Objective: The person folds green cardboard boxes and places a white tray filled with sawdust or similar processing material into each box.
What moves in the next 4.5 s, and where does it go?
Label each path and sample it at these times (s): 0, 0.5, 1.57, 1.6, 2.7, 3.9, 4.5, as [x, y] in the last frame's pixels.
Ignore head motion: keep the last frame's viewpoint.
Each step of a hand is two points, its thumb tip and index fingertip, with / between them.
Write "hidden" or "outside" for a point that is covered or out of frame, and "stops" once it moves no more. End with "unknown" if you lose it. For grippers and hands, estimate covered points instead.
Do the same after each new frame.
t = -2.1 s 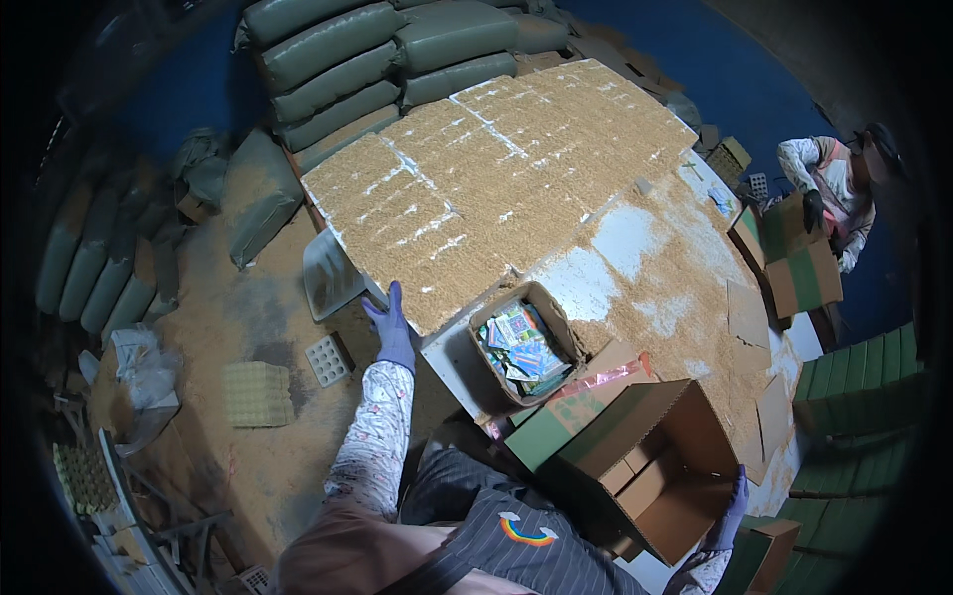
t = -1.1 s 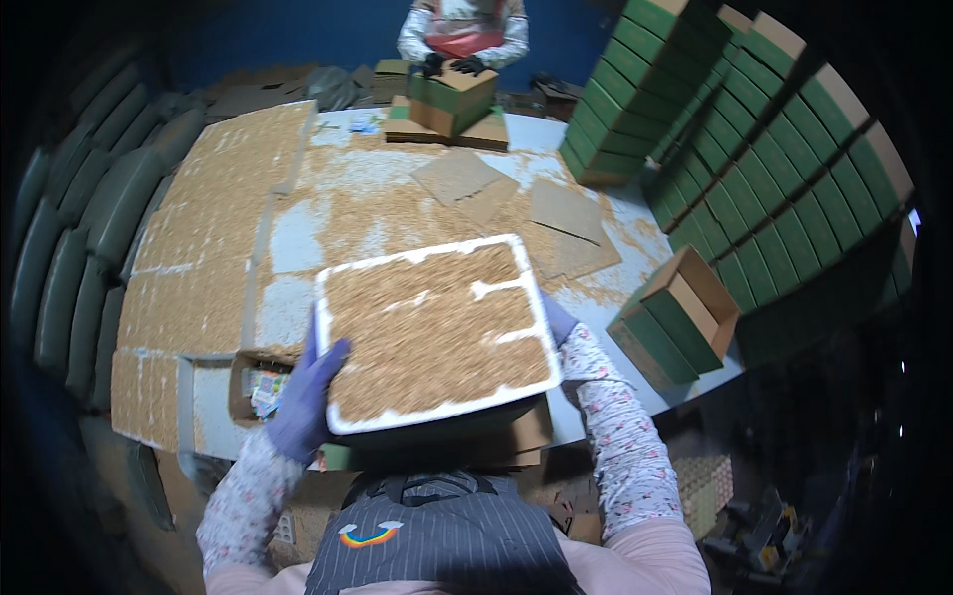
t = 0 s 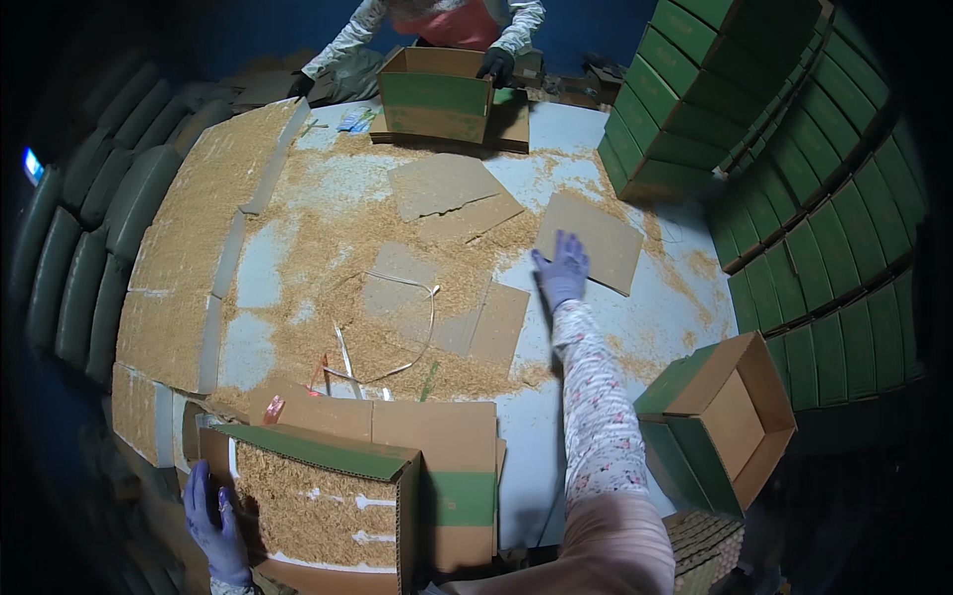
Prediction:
green cardboard box: [310, 506] [315, 512] [333, 498] [333, 498] [333, 498] [315, 511] [375, 565]
brown cardboard sheet: [590, 241] [474, 310] [333, 425] [333, 424] [328, 439] [307, 497] [408, 543]
small printed card: hidden hidden [229, 440] [235, 437] [191, 428] hidden hidden
left hand: [221, 494]/[202, 467] [217, 495]/[199, 469] [230, 441]/[225, 434] [237, 438]/[230, 430] [194, 451]/[190, 444] [244, 467]/[274, 450] [334, 478]/[333, 443]
right hand: [532, 258]/[559, 239] [489, 302]/[525, 267] [339, 489]/[325, 486] [338, 489]/[323, 486] [364, 525]/[346, 524] [404, 503]/[434, 454] [469, 552]/[498, 515]

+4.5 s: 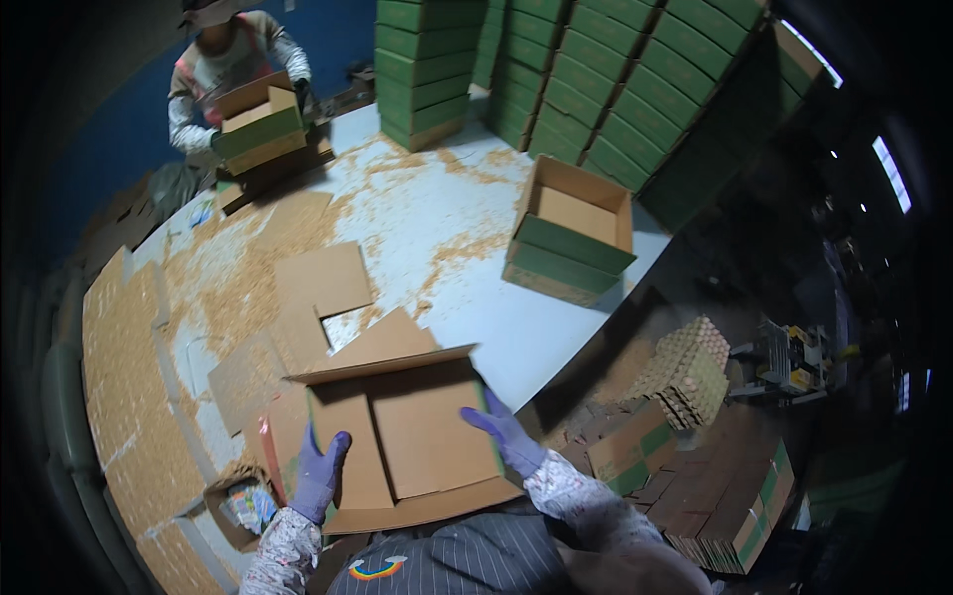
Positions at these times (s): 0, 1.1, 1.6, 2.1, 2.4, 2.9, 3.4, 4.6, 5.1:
green cardboard box: [405, 439] [578, 228] [586, 217] stops
green cardboard box: [380, 345] hidden hidden [392, 412] [318, 404] [317, 474] [350, 445] [407, 395] [410, 412]
white tray of sawdust: [156, 469] [156, 469] [156, 469] [156, 469] [156, 469] [156, 469] [156, 469] [195, 445] [181, 446]
brown cardboard sheet: [424, 434] [512, 237] [500, 219] hidden hidden hidden hidden hidden hidden
left hand: [342, 434]/[325, 415] [467, 275]/[469, 272] [413, 273]/[408, 260] [394, 439]/[370, 406] [239, 429]/[193, 399] [237, 450]/[219, 434] [334, 419]/[316, 385] [202, 465]/[212, 490] [174, 481]/[180, 483]
right hand: [471, 411]/[472, 383] [596, 302]/[584, 295] [573, 318]/[563, 317] [447, 372]/[448, 354] [448, 347]/[440, 328] [403, 410]/[389, 394] [442, 438]/[412, 435] [404, 310]/[401, 315] [412, 328]/[406, 328]

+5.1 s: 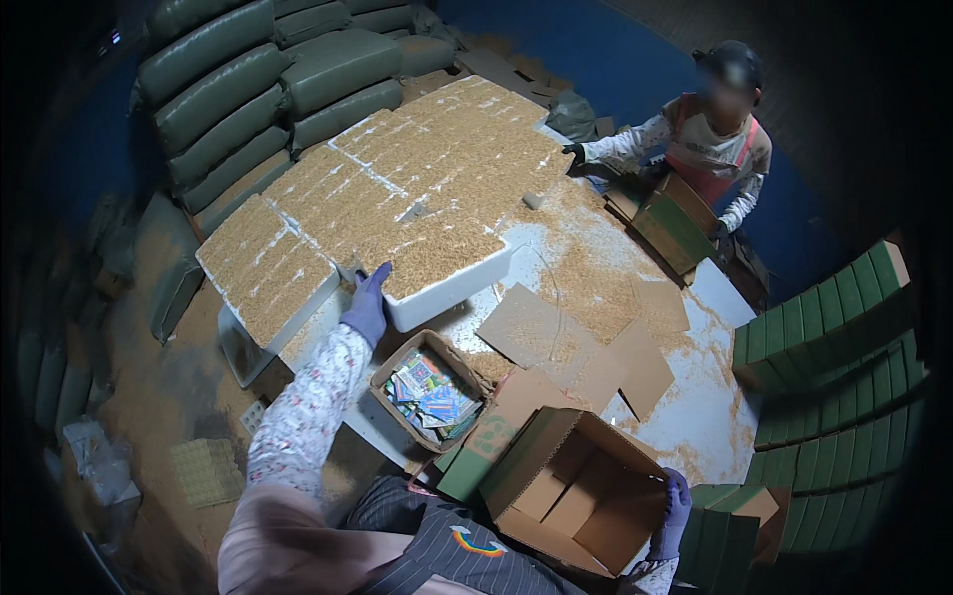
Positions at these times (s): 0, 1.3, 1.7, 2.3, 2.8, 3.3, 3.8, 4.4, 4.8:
green cardboard box: [578, 494] [564, 481] [575, 480] [575, 480] [575, 480] [575, 480] [576, 484] [570, 476] [633, 541]
white tray of sawdust: [435, 268] [563, 491] [565, 481] [565, 481] [565, 481] [565, 481] hidden hidden hidden
brown cardboard sheet: [599, 375] [601, 368] [653, 380] [699, 442] [695, 454] [716, 443] [579, 490] [561, 482] [596, 537]
small printed card: hidden hidden hidden [429, 377] [434, 374] [551, 412] hidden hidden hidden
left hand: [394, 268]/[382, 267] [546, 468]/[552, 425] [431, 384]/[414, 368] [438, 379]/[420, 368] [436, 386]/[422, 378] [522, 420]/[526, 389] [523, 482]/[521, 467] [540, 455]/[522, 425] [614, 479]/[616, 451]
right hand: [670, 480]/[664, 473] [610, 368]/[625, 364] [691, 388]/[689, 385] [724, 500]/[729, 491] [718, 509]/[724, 499] [717, 518]/[727, 509] [579, 537]/[572, 535] [591, 491]/[604, 483] [614, 582]/[614, 564]

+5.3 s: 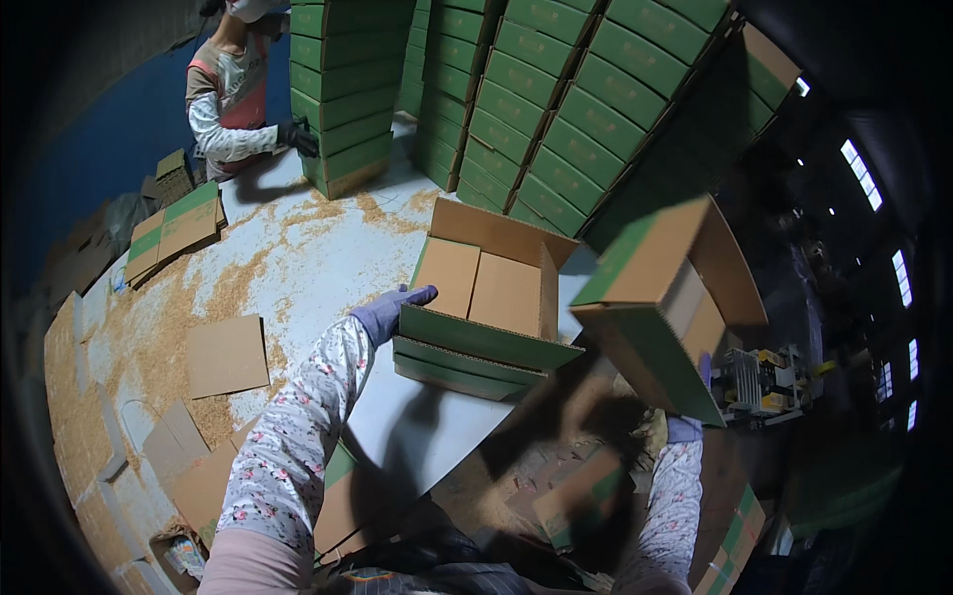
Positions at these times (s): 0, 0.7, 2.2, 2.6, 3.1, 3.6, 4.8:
green cardboard box: [488, 297] [448, 320] stops
green cardboard box: [670, 309] [441, 291] stops
green cardboard box: [340, 498] [272, 498] [173, 538] [200, 523] [188, 521] [238, 502] [246, 542]
white tray of sawdust: outside outside outside outside outside outside [157, 484]
left hand: [421, 292]/[416, 282] [303, 482]/[278, 456] [136, 540]/[117, 503] [161, 504]/[116, 477] [153, 539]/[151, 514] unknown
right hand: [703, 348]/[682, 333] [416, 414]/[408, 423] [189, 554]/[202, 540] [272, 534]/[233, 519] [166, 459]/[167, 423] [222, 434]/[205, 408] [193, 418]/[192, 424]

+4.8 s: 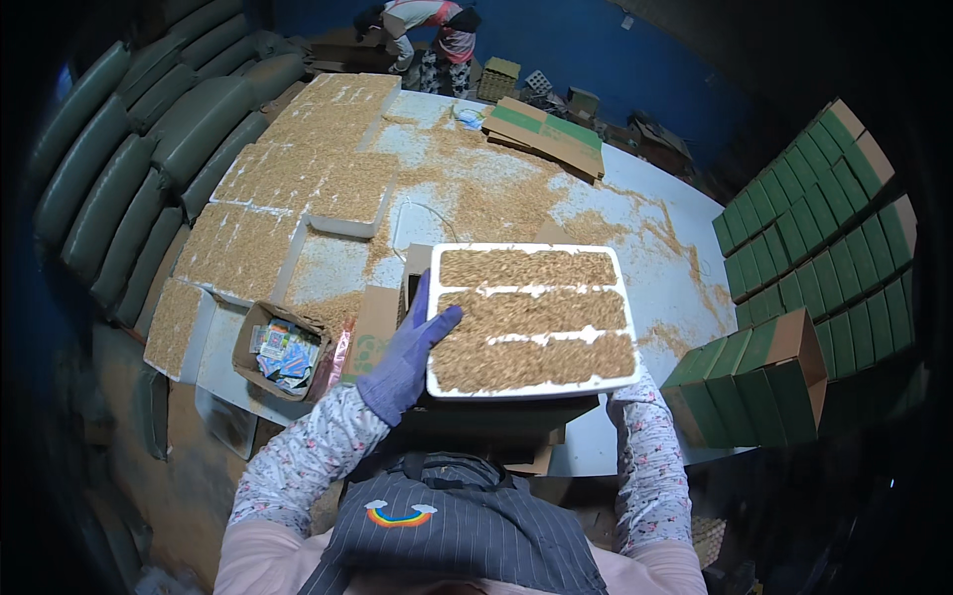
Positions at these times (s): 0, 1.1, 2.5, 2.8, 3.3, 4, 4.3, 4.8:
green cardboard box: [795, 375] [795, 375] [795, 375] [795, 375] [795, 375] [795, 375] [821, 386] [789, 386]
green cardboard box: [499, 416] [471, 386] [471, 386] [483, 378] [474, 383] [713, 514] [840, 481] [835, 375]
white tray of sawdust: [530, 320] [468, 394] hidden hidden hidden hidden hidden hidden
brown cardboard sheet: hidden [572, 282] [507, 325] [480, 382] [470, 392] [775, 490] [836, 494] [805, 354]
left hand: [454, 310]/[432, 271] [282, 359]/[274, 350] [482, 368]/[498, 329] [510, 303]/[508, 267] [427, 365]/[409, 339] [655, 350]/[646, 325] [735, 340]/[754, 332] [739, 334]/[735, 336]
right hand: [587, 304]/[567, 303] [613, 286]/[615, 283] [515, 437]/[504, 432] [496, 441]/[489, 437] [526, 399]/[536, 384] [689, 565]/[688, 547] [808, 519]/[804, 504] [784, 434]/[770, 418]

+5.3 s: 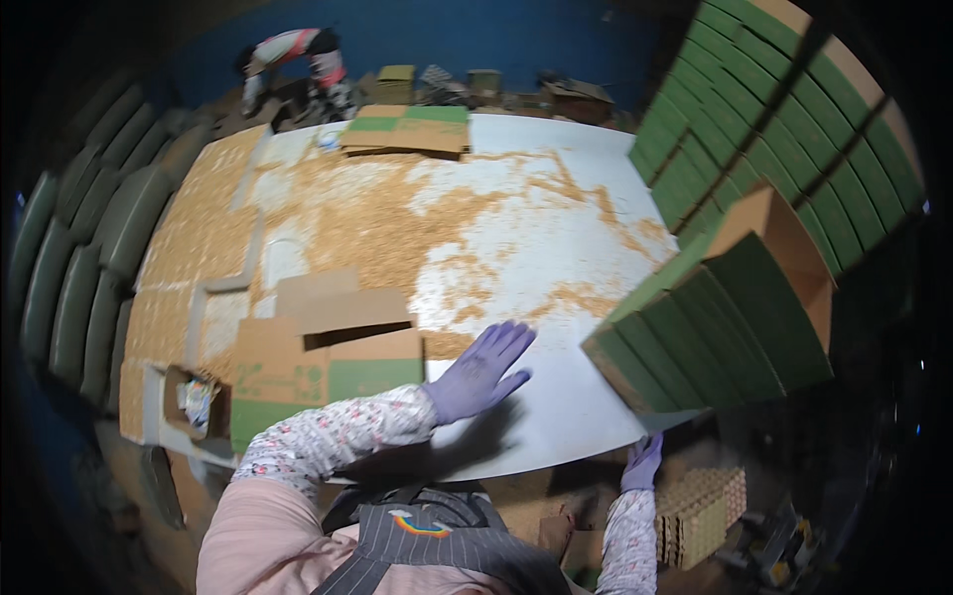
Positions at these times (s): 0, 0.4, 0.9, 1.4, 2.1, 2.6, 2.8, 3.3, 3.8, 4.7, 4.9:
green cardboard box: [328, 372] [301, 387] [213, 371] [198, 418] [269, 409] [345, 386] [381, 373] [377, 381] [348, 410] [272, 389] [258, 390]
white tray of sawdust: [134, 402] [134, 402] [134, 402] [134, 402] [134, 402] [134, 402] [147, 418] [152, 410] [218, 294] [273, 394] [258, 394]
left hand: [525, 375]/[526, 330] [355, 445]/[333, 404] [210, 352]/[209, 341] [227, 395]/[233, 347] [274, 477]/[263, 411] [185, 384]/[172, 376] [137, 447]/[142, 455] [144, 437]/[151, 444] [168, 343]/[193, 331] [245, 410]/[228, 382] [205, 410]/[200, 397]
right hand: [658, 432]/[649, 424] [428, 373]/[438, 362] [412, 346]/[420, 308] [301, 417]/[329, 415] [371, 371]/[395, 337] [406, 318]/[402, 314] [440, 316]/[441, 303] [415, 310]/[414, 302] [382, 291]/[383, 294] [355, 275]/[365, 243] [367, 284]/[373, 241]

